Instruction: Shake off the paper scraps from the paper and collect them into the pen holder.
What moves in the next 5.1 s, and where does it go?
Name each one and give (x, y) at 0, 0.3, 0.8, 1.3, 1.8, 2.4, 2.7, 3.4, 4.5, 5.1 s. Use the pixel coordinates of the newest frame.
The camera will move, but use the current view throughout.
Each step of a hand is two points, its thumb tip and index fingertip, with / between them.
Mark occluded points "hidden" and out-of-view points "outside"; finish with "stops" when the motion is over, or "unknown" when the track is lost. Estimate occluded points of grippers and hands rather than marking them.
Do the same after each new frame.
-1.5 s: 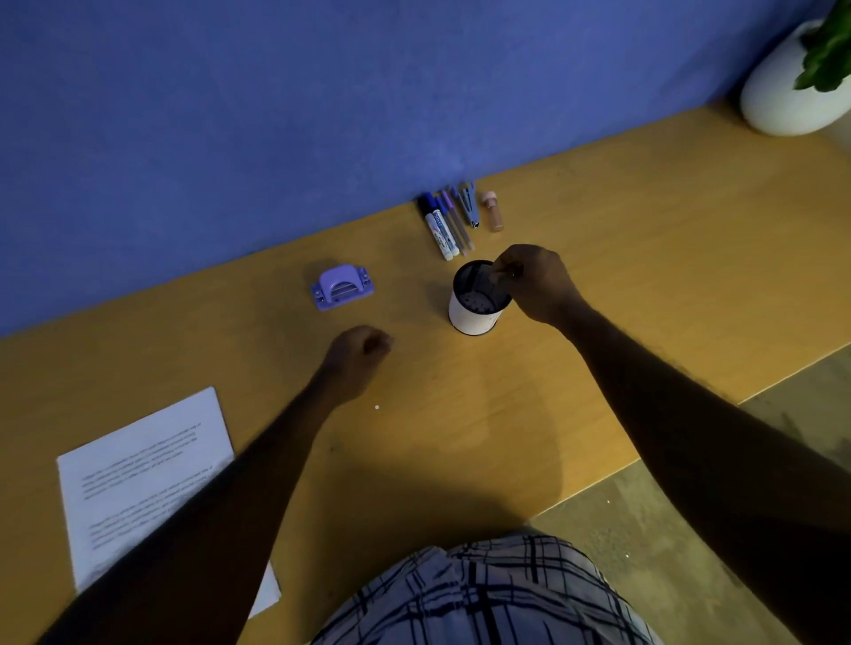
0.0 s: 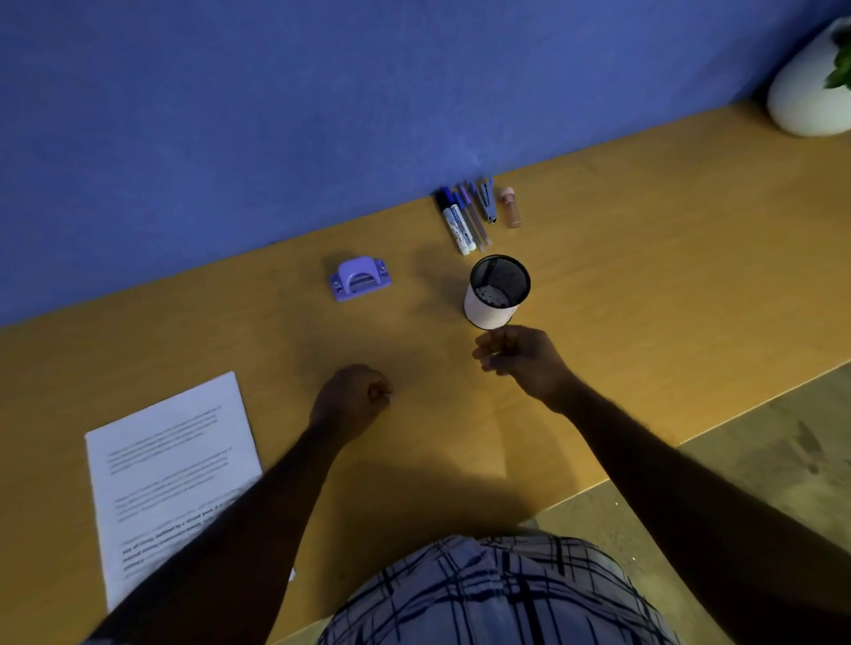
left hand: (392, 397)/(390, 391) (391, 393)/(388, 390) (388, 346)/(385, 348) (390, 393)/(392, 387) (377, 379)/(375, 376) (377, 387)/(379, 382) (382, 381)/(382, 379) (382, 377)/(372, 379) (324, 389)/(314, 373) (316, 401)/(309, 393)
right hand: (489, 369)/(480, 348) (489, 392)/(478, 375) (491, 374)/(486, 365) (494, 378)/(492, 371) (496, 382)/(493, 376) (494, 378)/(490, 370) (495, 382)/(491, 375) (493, 387)/(487, 380) (385, 384)/(388, 376) (402, 380)/(408, 373)

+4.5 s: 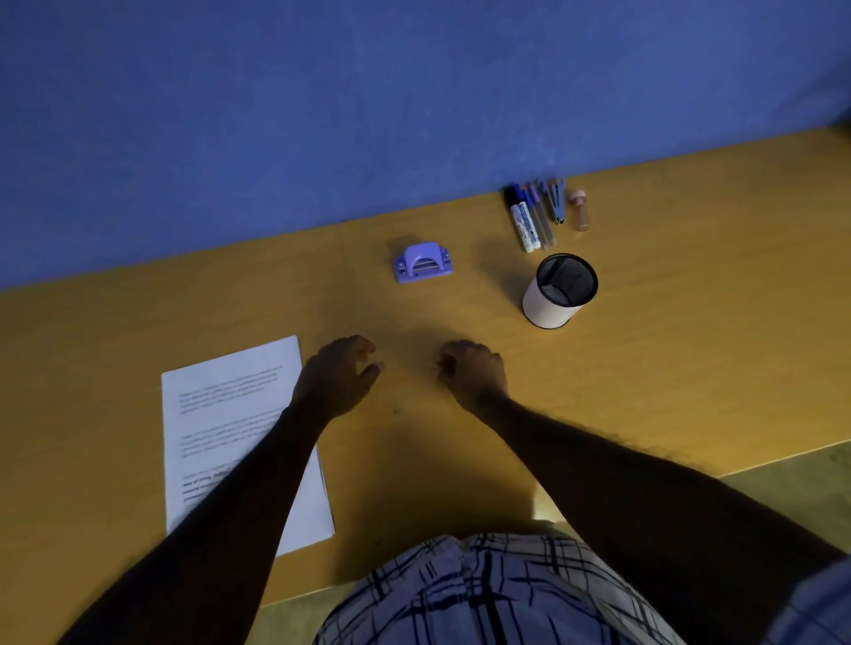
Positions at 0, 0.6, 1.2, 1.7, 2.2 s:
tiny white paper scrap: hidden (438, 370) hidden hidden (509, 311)
left hand: (382, 362)/(373, 346) (373, 373)/(366, 365) (440, 415)/(434, 366) (427, 373)/(422, 352) (479, 296)/(509, 310)
right hand: (438, 367)/(441, 360) (455, 365)/(460, 360) (493, 364)/(493, 363) (503, 372)/(498, 371) (514, 318)/(518, 307)

